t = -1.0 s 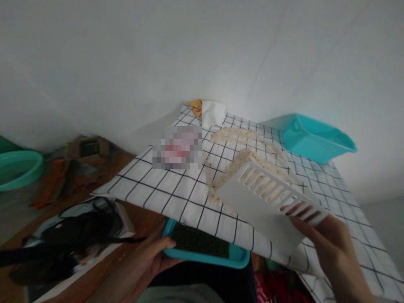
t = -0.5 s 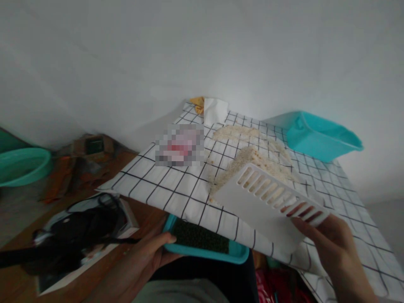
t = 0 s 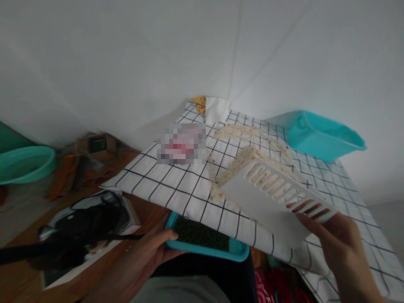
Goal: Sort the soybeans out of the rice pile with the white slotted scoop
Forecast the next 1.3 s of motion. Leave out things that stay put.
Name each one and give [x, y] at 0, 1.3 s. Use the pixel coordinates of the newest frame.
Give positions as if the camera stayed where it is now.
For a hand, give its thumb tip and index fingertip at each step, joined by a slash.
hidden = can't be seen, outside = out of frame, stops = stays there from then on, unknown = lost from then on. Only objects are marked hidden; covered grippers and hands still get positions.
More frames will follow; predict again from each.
white slotted scoop: [275, 200] [263, 203]
right hand: [295, 215]/[289, 211] [284, 216]/[276, 215]

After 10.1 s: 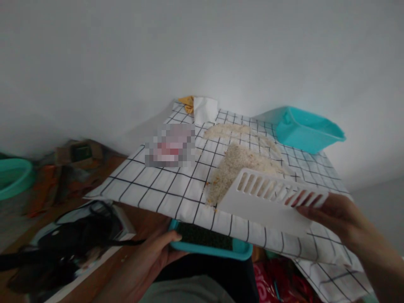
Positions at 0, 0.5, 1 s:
white slotted scoop: [270, 200] [268, 214] [261, 198]
right hand: [295, 208]/[285, 205] [291, 215]/[281, 213] [281, 205]/[273, 201]

